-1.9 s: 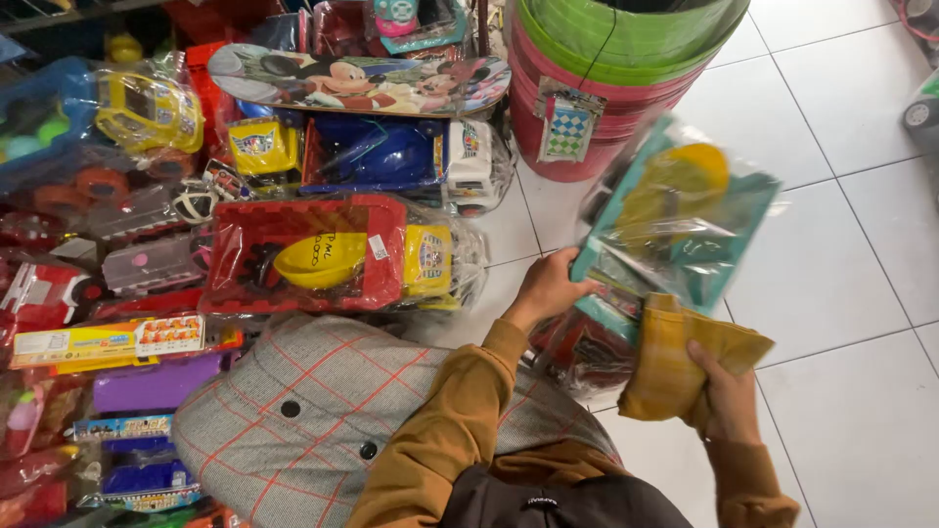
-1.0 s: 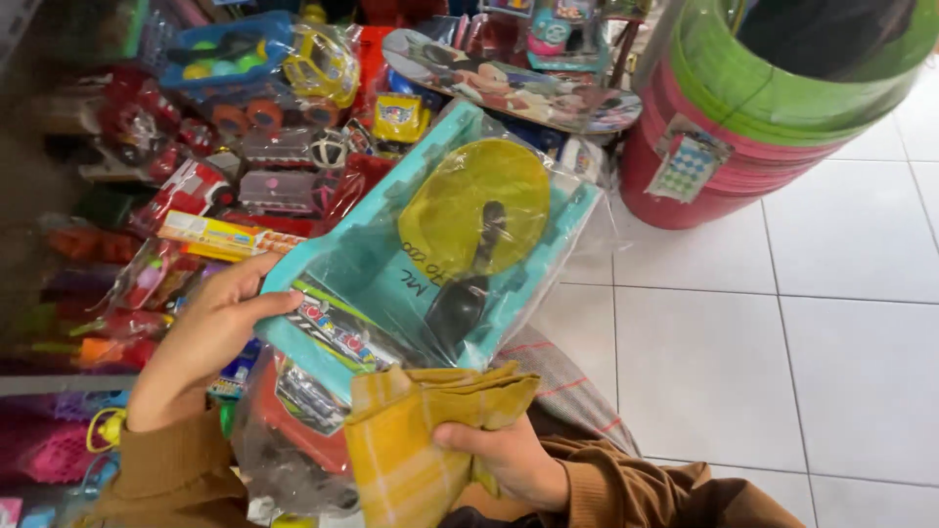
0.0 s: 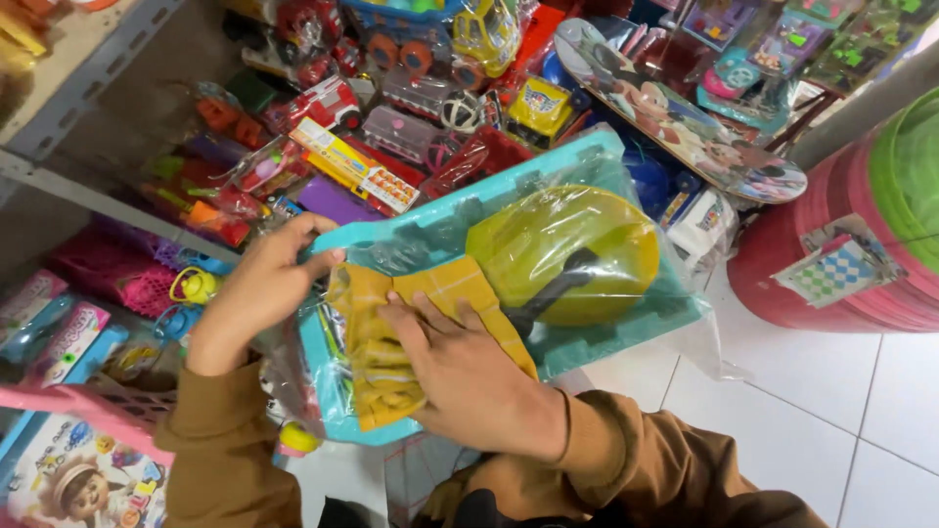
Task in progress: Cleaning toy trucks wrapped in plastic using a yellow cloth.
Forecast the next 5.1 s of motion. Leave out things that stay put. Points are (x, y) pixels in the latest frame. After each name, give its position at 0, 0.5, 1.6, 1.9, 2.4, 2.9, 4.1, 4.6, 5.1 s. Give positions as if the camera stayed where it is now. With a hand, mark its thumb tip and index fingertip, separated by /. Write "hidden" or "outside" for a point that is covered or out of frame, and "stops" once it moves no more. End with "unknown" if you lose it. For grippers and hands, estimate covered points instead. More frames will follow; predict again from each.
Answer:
plastic-wrapped teal and orange toy dump truck: (477, 293) (458, 254) (464, 264) (469, 266) (455, 264) (476, 237) (484, 242) stops
yellow cloth: (418, 330) (406, 242) (572, 187) (449, 209) (534, 267) (547, 302) (580, 279) (574, 287) (527, 324)
left hand: (340, 258)/(340, 242) (357, 244)/(324, 202) (391, 242)/(324, 195) (385, 227)/(331, 186) (367, 234)/(325, 196) (353, 187)/(337, 164) (410, 199)/(360, 171) (391, 194)/(363, 174) (384, 184)/(368, 177)
right hand: (399, 403)/(390, 304) (401, 290)/(387, 217) (617, 220)/(553, 172) (474, 265)/(438, 196) (608, 286)/(524, 287) (510, 358)/(530, 305) (558, 280)/(607, 251) (559, 296)/(607, 256) (506, 340)/(550, 290)

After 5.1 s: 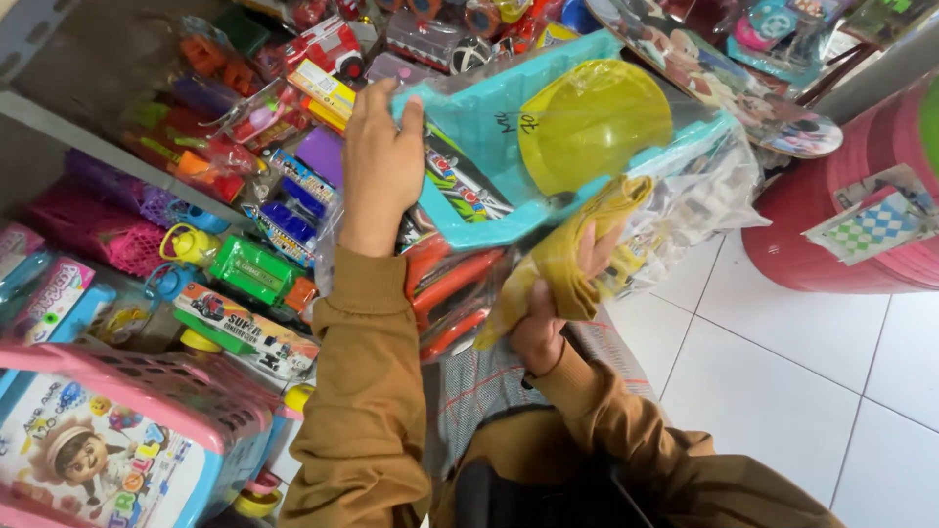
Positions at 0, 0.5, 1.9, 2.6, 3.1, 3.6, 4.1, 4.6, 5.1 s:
plastic-wrapped teal and orange toy dump truck: (521, 176) (523, 179) (521, 178) (514, 165) (505, 173) (459, 180) (427, 194) (440, 190) (449, 190)
yellow cloth: (569, 257) (515, 281) (555, 247) (528, 246) (596, 216) (674, 149) (598, 174) (522, 246) (565, 229)
left hand: (411, 100)/(391, 93) (411, 100)/(400, 86) (412, 105)/(398, 92) (416, 105)/(399, 89) (385, 126)/(370, 103) (324, 159)/(322, 131) (275, 174)/(273, 146) (272, 165)/(276, 143) (282, 160)/(285, 145)
right hand: (548, 273)/(594, 221) (480, 297)/(498, 274) (522, 250)/(561, 235) (496, 257)/(517, 237) (598, 234)/(599, 183) (634, 185)/(685, 122) (578, 187)/(611, 148) (516, 256)/(551, 206) (560, 237)/(597, 195)

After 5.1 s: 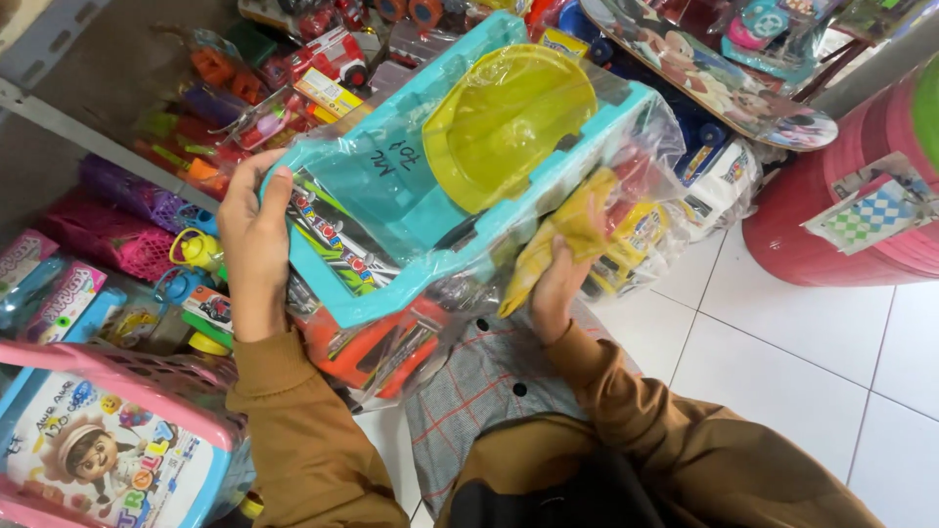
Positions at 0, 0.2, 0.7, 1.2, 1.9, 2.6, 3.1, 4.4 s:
plastic-wrapped teal and orange toy dump truck: (448, 198) (449, 202) (456, 187) (461, 190) (484, 201) (465, 217) (440, 221) (442, 214)
yellow cloth: (565, 235) (512, 264) (554, 236) (509, 276) (449, 326) (567, 202) (547, 202) (541, 299)
left hand: (285, 173)/(288, 158) (293, 173)/(293, 156) (308, 152)/(306, 141) (327, 141)/(323, 133) (379, 150)/(342, 131) (371, 213)/(396, 200) (341, 228)/(337, 194) (466, 196)/(450, 142)
right hand: (560, 242)/(595, 200) (507, 279)/(537, 226) (552, 237)/(581, 209) (498, 275)/(528, 230) (432, 339)/(442, 313) (566, 196)/(587, 150) (535, 205)/(518, 173) (550, 318)/(520, 277)

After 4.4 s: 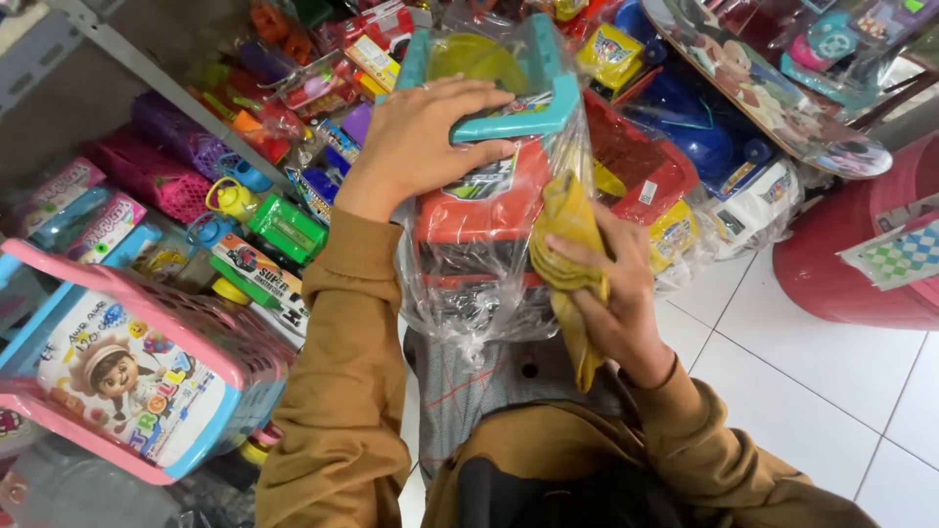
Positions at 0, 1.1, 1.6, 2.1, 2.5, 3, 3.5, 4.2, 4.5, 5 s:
plastic-wrapped teal and orange toy dump truck: (481, 169) (486, 160) (486, 151) (500, 147) (502, 157) (485, 175) (479, 167) (466, 168) (458, 160) (463, 169)
yellow cloth: (568, 264) (580, 192) (556, 150) (614, 257) (576, 171) (566, 265) (580, 243) (574, 236) (525, 264) (577, 255)
left hand: (508, 152)/(499, 97) (495, 140)/(435, 109) (459, 144)/(419, 109) (476, 145)/(425, 110) (484, 200)/(431, 157) (432, 253)/(384, 201) (430, 251)/(380, 200) (432, 247)/(378, 197) (441, 248)/(387, 195) (435, 246)/(377, 198)
right hand: (572, 285)/(551, 239) (578, 182)/(559, 161) (554, 139)/(541, 110) (616, 248)/(589, 233) (570, 165)/(558, 152) (575, 271)/(548, 232) (582, 240)/(570, 213) (575, 225)/(564, 207) (534, 266)/(505, 221) (578, 242)/(566, 226)

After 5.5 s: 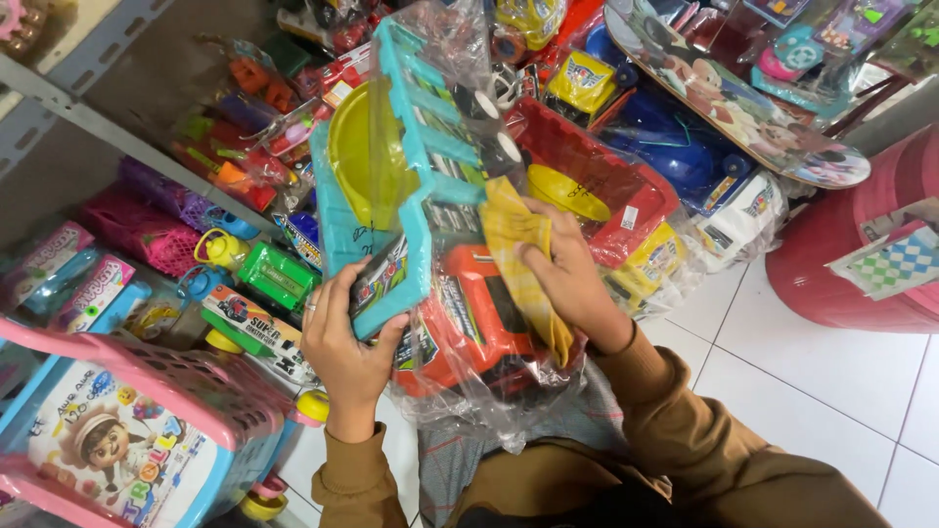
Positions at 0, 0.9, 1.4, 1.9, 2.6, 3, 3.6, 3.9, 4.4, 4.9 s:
plastic-wrapped teal and orange toy dump truck: (440, 227) (439, 246) (458, 236) (481, 211) (476, 217) (477, 221) (472, 217) (468, 216) (461, 217) (456, 212)
yellow cloth: (521, 257) (647, 364) (683, 309) (665, 276) (560, 256) (530, 328) (608, 315) (644, 226) (572, 265) (552, 278)
left hand: (414, 310)/(361, 266) (379, 359)/(330, 321) (428, 336)/(376, 307) (500, 295)/(431, 277) (490, 272)/(437, 259) (481, 268)/(435, 259) (492, 262)/(434, 253) (500, 272)/(438, 261) (479, 297)/(422, 283) (507, 313)/(430, 294)
right hand: (522, 260)/(507, 236) (653, 371)/(635, 300) (682, 321)/(689, 256) (646, 298)/(655, 245) (540, 291)/(535, 241) (527, 353)/(518, 315) (595, 330)/(607, 285) (631, 231)/(641, 183) (562, 292)/(553, 244) (520, 263)/(512, 228)

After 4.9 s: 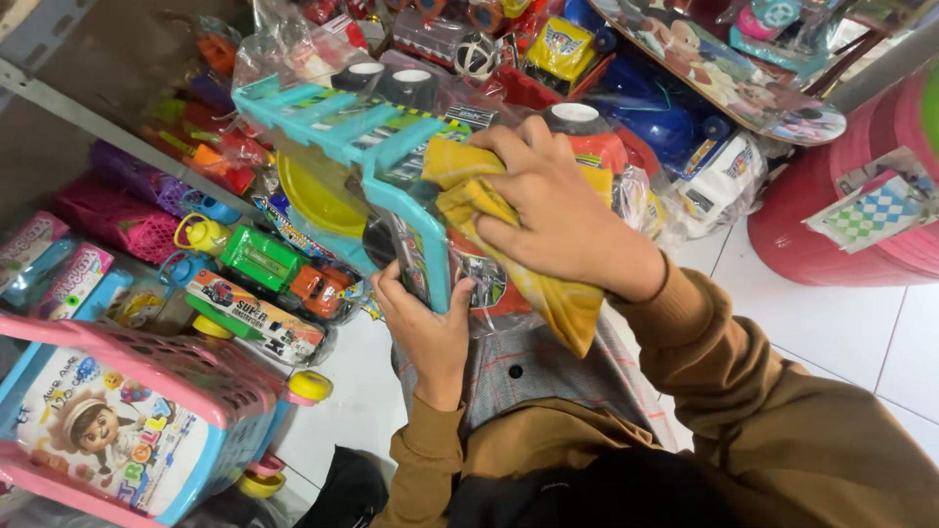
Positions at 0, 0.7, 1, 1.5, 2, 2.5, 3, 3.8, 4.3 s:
plastic-wrapped teal and orange toy dump truck: (425, 176) (432, 186) (424, 178) (441, 183) (446, 179) (452, 179) (419, 230) (424, 219) (480, 216)
yellow cloth: (521, 235) (591, 230) (653, 159) (601, 229) (549, 277) (617, 236) (667, 193) (622, 203) (641, 225)
left hand: (480, 275)/(404, 260) (475, 267)/(404, 253) (485, 268)/(409, 255) (473, 243)/(407, 236) (470, 247)/(412, 236) (584, 300)/(525, 221) (565, 358)/(518, 260) (513, 244)/(486, 235) (534, 283)/(496, 252)
right hand: (488, 221)/(480, 187) (586, 244)/(590, 198) (647, 123)/(617, 120) (598, 230)/(627, 185) (530, 303)/(533, 267) (596, 257)/(606, 216) (664, 221)/(660, 171) (604, 215)/(623, 180) (623, 219)/(644, 178)

